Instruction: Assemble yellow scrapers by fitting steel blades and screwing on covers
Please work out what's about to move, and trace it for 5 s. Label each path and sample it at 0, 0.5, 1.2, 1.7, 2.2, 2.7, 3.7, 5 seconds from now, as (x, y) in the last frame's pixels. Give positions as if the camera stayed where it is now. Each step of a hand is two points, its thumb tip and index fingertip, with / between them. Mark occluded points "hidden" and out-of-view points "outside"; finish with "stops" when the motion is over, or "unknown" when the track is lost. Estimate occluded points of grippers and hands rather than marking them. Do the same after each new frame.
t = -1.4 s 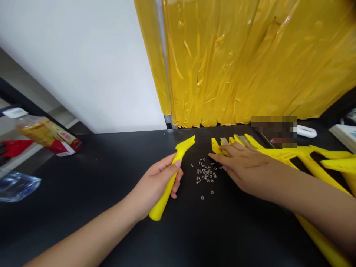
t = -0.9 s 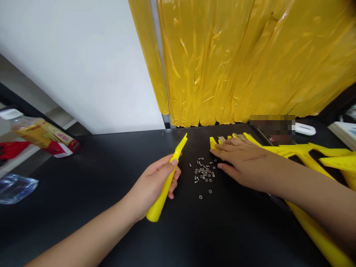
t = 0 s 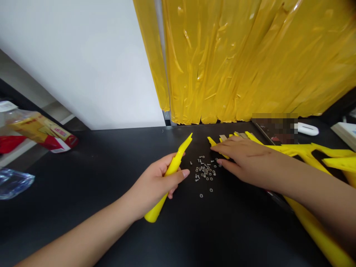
yellow scraper handle: (168, 179) (168, 179) (168, 180) (168, 182) (169, 182) (170, 182) (171, 184) (170, 190)
steel scraper blade: (224, 139) (224, 139) (227, 144) (228, 144) (230, 148) (229, 149) (238, 159) (237, 163)
yellow cover plate: (215, 145) (215, 145) (237, 172) (243, 178) (242, 183) stops
yellow cover plate: hidden hidden (223, 147) (227, 154) (228, 160) stops
left hand: (192, 170)/(189, 160) (193, 171)/(190, 160) (189, 167)/(183, 158) (186, 166)/(179, 152) (186, 169)/(181, 154) (185, 171)/(184, 174) (185, 175)/(182, 180) (190, 169)/(184, 182)
right hand: (221, 159)/(212, 150) (223, 154)/(212, 152) (239, 167)/(229, 162) (237, 159)/(225, 154) (237, 153)/(227, 148) (237, 151)/(245, 158) (240, 158)/(249, 164) (235, 155)/(231, 151)

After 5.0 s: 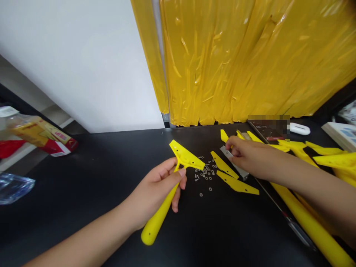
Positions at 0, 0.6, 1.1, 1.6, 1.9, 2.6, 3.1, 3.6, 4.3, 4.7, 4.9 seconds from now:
yellow scraper handle: (171, 190) (177, 221) (175, 235) (172, 228) (172, 226) (171, 241) (173, 241) (174, 236) (172, 236) (167, 218) (163, 206)
steel scraper blade: (234, 162) (212, 185) (212, 199) (204, 191) (204, 188) (203, 197) (212, 195) (212, 192) (209, 189) (200, 178) (205, 185)
yellow cover plate: (238, 184) hidden hidden (233, 183) (237, 183) (215, 205) (211, 203) (204, 198) (202, 196) (192, 185) (199, 193)
left hand: (190, 169)/(184, 181) (208, 201)/(209, 203) (214, 206)/(214, 217) (205, 192)/(200, 205) (203, 190)/(198, 204) (210, 202)/(209, 219) (212, 210)/(211, 210) (208, 203)/(203, 210) (211, 204)/(200, 209) (198, 197)/(194, 206) (185, 197)/(193, 190)
right hand: (233, 155)/(229, 151) (203, 180)/(213, 186) (203, 195)/(217, 207) (230, 179)/(241, 177) (238, 188)/(242, 183) (205, 204)/(227, 214) (203, 198)/(225, 206) (206, 190)/(222, 206) (207, 194)/(219, 205) (210, 189)/(212, 194) (210, 199)/(220, 216)

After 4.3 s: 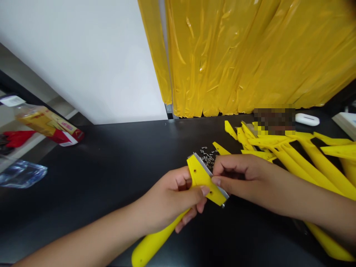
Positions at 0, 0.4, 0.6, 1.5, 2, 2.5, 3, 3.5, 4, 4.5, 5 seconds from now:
yellow scraper handle: (177, 215) (172, 200) (168, 189) (176, 203) (169, 190) (170, 191) (171, 193) (172, 198) (171, 197) (171, 200) (171, 201)
steel scraper blade: (212, 175) (203, 164) (208, 171) (204, 164) (191, 148) (193, 149) (194, 151) (197, 155) (196, 154) stops
yellow cover plate: (205, 182) (196, 171) (203, 178) (202, 175) (188, 157) (190, 159) (191, 160) (194, 164) stops
left hand: (214, 188)/(204, 193) (202, 182)/(198, 190) (189, 182)/(197, 176) (208, 173)/(210, 188) (194, 157)/(197, 173) (195, 159)/(198, 175) (197, 159)/(197, 176) (199, 164)/(201, 180) (198, 164)/(200, 179) (202, 169)/(195, 189) (201, 170)/(198, 185)
right hand: (210, 179)/(222, 189) (214, 174)/(216, 179) (214, 182)/(223, 198) (217, 184)/(232, 195) (221, 180)/(212, 180) (222, 176)/(218, 181) (220, 178)/(214, 183) (213, 167)/(214, 174) (222, 162)/(214, 170) (222, 173)/(210, 172) (213, 171)/(219, 179)

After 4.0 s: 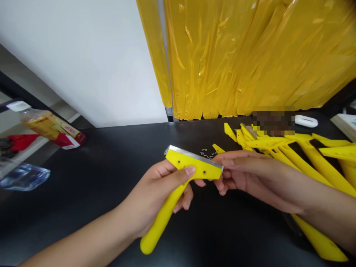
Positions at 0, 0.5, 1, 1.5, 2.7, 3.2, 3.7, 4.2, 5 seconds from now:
yellow scraper handle: (172, 199) (172, 202) (172, 203) (167, 198) (167, 197) (167, 197) (167, 194) stops
steel scraper blade: (196, 156) (196, 158) (194, 158) (186, 149) (184, 149) (184, 149) (182, 148) stops
yellow cover plate: (192, 166) (193, 169) (192, 168) (184, 158) (182, 157) (182, 158) (181, 156) stops
screwdriver with clear and red handle: (289, 220) (289, 220) (289, 220) (289, 220) (289, 220) (270, 182) (250, 142) (240, 147) (240, 147)
left hand: (198, 166)/(201, 181) (202, 171)/(196, 191) (201, 172)/(198, 187) (192, 160)/(187, 178) (191, 159)/(186, 176) (192, 160)/(187, 178) (190, 158)/(186, 175) (189, 157)/(185, 173) (187, 156)/(183, 172)
right hand: (221, 164)/(213, 172) (221, 175)/(210, 174) (213, 173)/(219, 181) unknown

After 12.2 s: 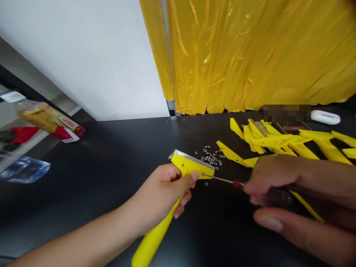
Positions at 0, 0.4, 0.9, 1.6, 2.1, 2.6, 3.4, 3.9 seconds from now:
yellow scraper handle: (169, 210) (167, 209) (167, 210) (168, 208) (168, 208) (169, 204) (170, 191) (170, 188)
steel scraper blade: (195, 159) (194, 160) (194, 160) (193, 158) (192, 157) (186, 148) (179, 140) (183, 139)
yellow cover plate: (192, 168) (192, 169) (191, 168) (190, 166) (189, 165) (185, 158) (179, 148) (183, 148)
screwdriver with clear and red handle: hidden (251, 178) (250, 182) (248, 180) (247, 176) (249, 176) (247, 202) (246, 216)
small steel screw: hidden (203, 174) (202, 174) (201, 172) (199, 170) (198, 160) (192, 150) (195, 150)
left hand: (206, 175)/(191, 189) (203, 174)/(188, 188) (203, 173)/(189, 185) (200, 172)/(188, 184) (201, 170)/(188, 183) (200, 171)/(186, 185) (187, 153)/(189, 157) (180, 148)/(188, 153)

